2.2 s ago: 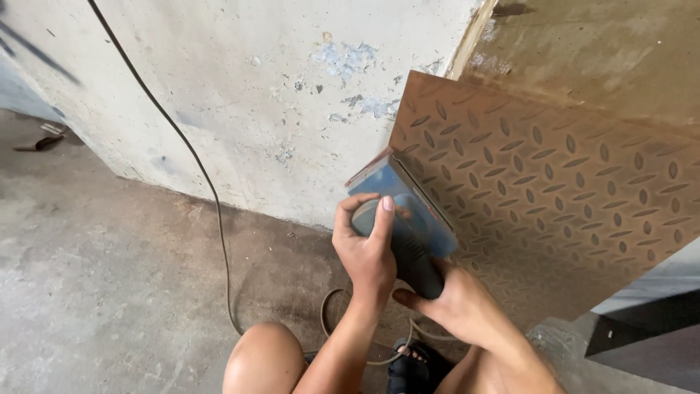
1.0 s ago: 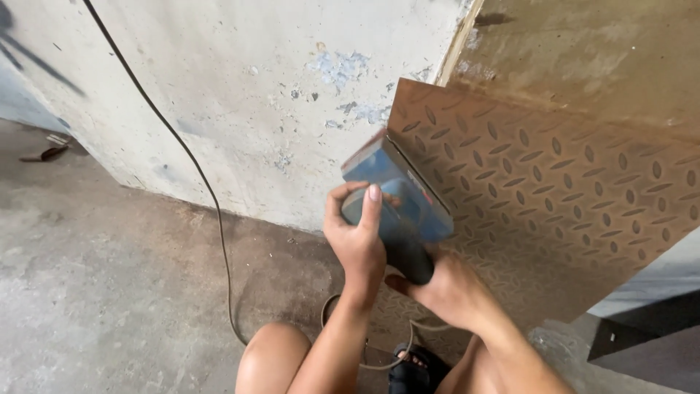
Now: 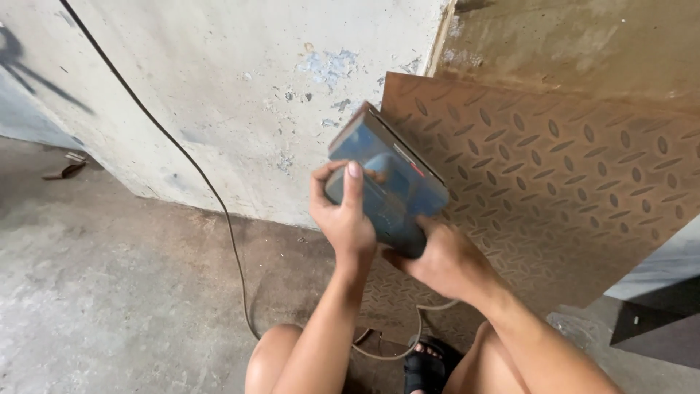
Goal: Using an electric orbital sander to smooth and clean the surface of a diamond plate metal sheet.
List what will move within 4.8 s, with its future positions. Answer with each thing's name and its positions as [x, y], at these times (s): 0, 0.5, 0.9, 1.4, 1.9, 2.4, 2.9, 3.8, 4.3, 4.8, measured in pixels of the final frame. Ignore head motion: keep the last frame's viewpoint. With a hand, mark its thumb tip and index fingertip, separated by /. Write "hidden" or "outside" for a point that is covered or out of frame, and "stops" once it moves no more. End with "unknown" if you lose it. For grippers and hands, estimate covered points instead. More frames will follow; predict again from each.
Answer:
blue electric orbital sander: [387, 178] [379, 126] [386, 127] [405, 152] [412, 153] [410, 166] [410, 176] [401, 145] [396, 135] [390, 112]
left hand: [344, 167]/[338, 165] [349, 88]/[340, 91] [374, 87]/[359, 89] [398, 121]/[379, 121] [405, 125]/[388, 125] [395, 138]/[382, 140] [394, 155]/[379, 157] [391, 112]/[378, 114] [384, 98]/[371, 102] [371, 73]/[360, 82]
right hand: [385, 257]/[406, 241] [364, 212]/[393, 196] [358, 208]/[389, 200] [380, 230]/[402, 222] [394, 236]/[406, 224] [396, 247]/[407, 231] [396, 259]/[407, 239] [385, 229]/[393, 214] [382, 227]/[391, 210] [383, 203]/[390, 191]

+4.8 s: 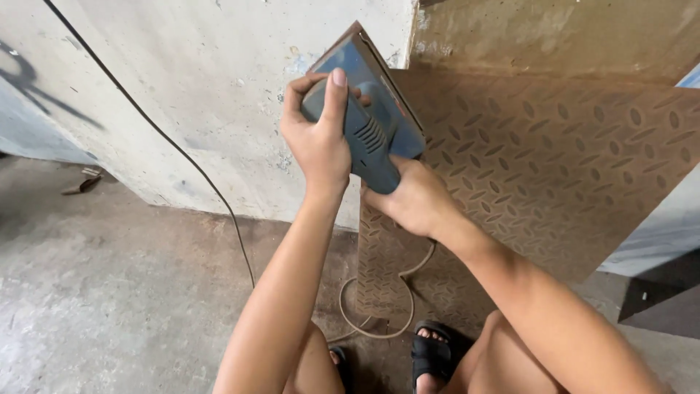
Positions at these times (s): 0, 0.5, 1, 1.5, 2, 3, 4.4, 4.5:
blue electric orbital sander: [363, 109] [368, 109] [376, 119] [389, 145] [398, 167] [392, 165] [380, 97] [381, 119]
left hand: [337, 76]/[331, 84] [341, 71]/[333, 76] [348, 86]/[339, 89] [368, 121]/[360, 125] [377, 146]/[370, 149] [380, 147]/[370, 145] [353, 49]/[343, 54] [354, 84]/[346, 87]
right hand: [365, 194]/[374, 183] [361, 190]/[382, 178] [377, 200]/[395, 183] [391, 221]/[403, 211] [400, 240]/[419, 219] [400, 241]/[413, 227] [377, 184]/[386, 171] [377, 203]/[387, 186]

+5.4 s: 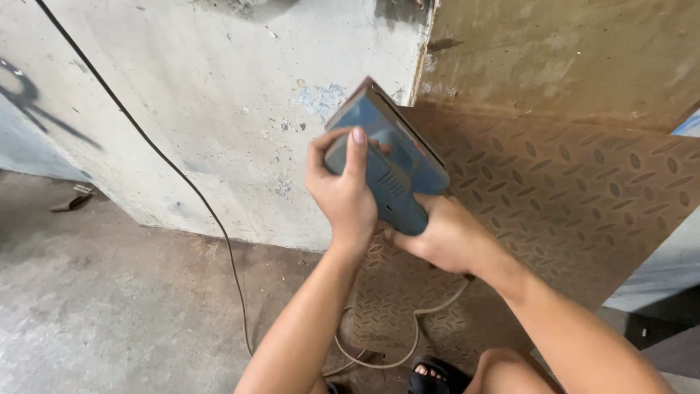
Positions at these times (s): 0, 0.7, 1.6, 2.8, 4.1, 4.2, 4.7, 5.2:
blue electric orbital sander: [385, 158] [379, 141] [434, 224] [445, 258] [577, 236] [586, 239] [563, 237] [436, 239]
left hand: [361, 128]/[351, 130] [345, 107]/[336, 110] [447, 224]/[430, 216] [455, 265]/[449, 262] [654, 271]/[636, 248] [667, 277]/[646, 253] [634, 273]/[613, 248] [456, 252]/[443, 239]
right hand: [390, 235]/[395, 222] [383, 226]/[389, 215] [451, 290]/[469, 284] [455, 329]/[472, 320] [531, 319]/[539, 328] [537, 322]/[546, 331] [519, 311]/[529, 323] [437, 305]/[456, 297]

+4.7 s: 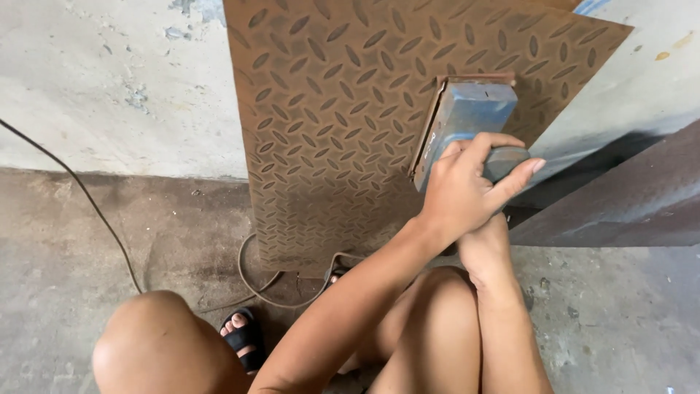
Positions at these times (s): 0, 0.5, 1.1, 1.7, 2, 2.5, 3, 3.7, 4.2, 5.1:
blue electric orbital sander: [469, 136] [333, 148] [255, 166] [238, 167] [235, 170] [237, 170] [229, 170] [236, 167] [238, 163] [244, 162]
left hand: [534, 169]/[518, 144] [353, 161]/[338, 147] [226, 171]/[234, 164] [189, 165]/[203, 169] [189, 167]/[205, 172] [189, 161]/[209, 171] [179, 154]/[196, 162] [181, 154]/[200, 164] [178, 154]/[197, 161] [185, 163]/[205, 168]
right hand: [423, 220]/[431, 230] [339, 225]/[361, 213] [278, 237]/[293, 215] [269, 240]/[278, 218] [268, 245]/[281, 229] [269, 243]/[277, 228] [263, 248]/[278, 236] [267, 246]/[276, 221] [267, 241]/[279, 209] [276, 239]/[284, 224]

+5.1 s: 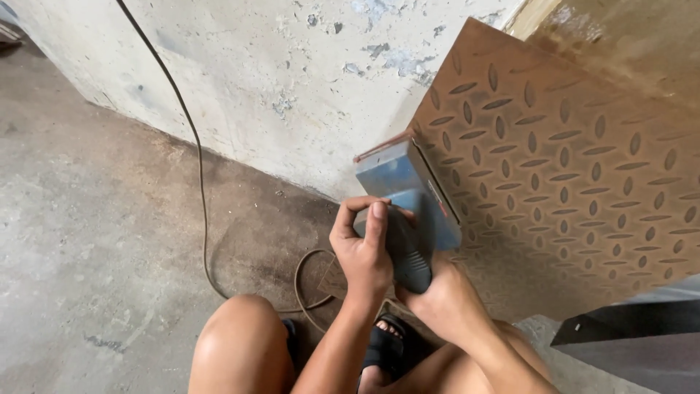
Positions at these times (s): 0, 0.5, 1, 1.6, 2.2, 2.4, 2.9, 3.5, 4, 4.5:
blue electric orbital sander: [408, 209] [401, 221] [400, 224] [390, 216] [391, 214] [391, 227] [389, 226] [384, 220] [386, 218] [395, 216]
left hand: [380, 204]/[385, 209] [363, 220]/[371, 226] [365, 227]/[373, 230] [352, 213]/[362, 218] [352, 214]/[362, 219] [346, 226]/[358, 231] [344, 224]/[355, 230] [345, 216]/[355, 220] [339, 217]/[351, 221] [349, 215]/[363, 213]
right hand: [400, 286]/[408, 272] [406, 299]/[405, 268] [406, 300]/[412, 275] [398, 293]/[399, 268] [398, 293]/[396, 272] [400, 301]/[395, 274] [401, 299]/[397, 270] [397, 296]/[395, 278] [393, 294]/[393, 277] [387, 291]/[405, 277]

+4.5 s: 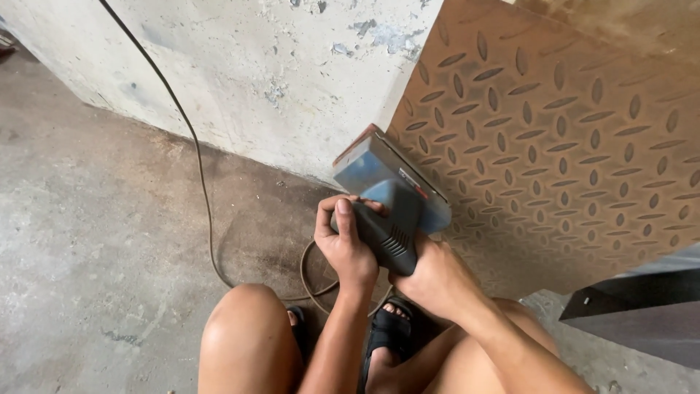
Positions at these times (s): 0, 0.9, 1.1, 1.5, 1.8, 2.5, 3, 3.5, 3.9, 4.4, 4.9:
blue electric orbital sander: [389, 198] [388, 206] [386, 194] [387, 200] [392, 196] [376, 176] [384, 211] [387, 176] [392, 213] [381, 187] [389, 202]
left hand: [342, 199]/[357, 197] [336, 208]/[352, 206] [340, 193]/[354, 191] [333, 203]/[350, 201] [342, 199]/[358, 198] [319, 169]/[335, 170] [347, 212]/[358, 213] [341, 172]/[352, 172] [351, 213]/[363, 214] [333, 182]/[347, 184] [349, 199]/[361, 201]
right hand: [386, 273]/[403, 259] [384, 279]/[395, 264] [383, 269]/[396, 256] [380, 273]/[394, 261] [383, 272]/[398, 261] [364, 255]/[378, 242] [377, 286]/[397, 274] [369, 258]/[392, 248] [383, 288]/[399, 271] [369, 269]/[386, 253] [382, 276]/[397, 268]

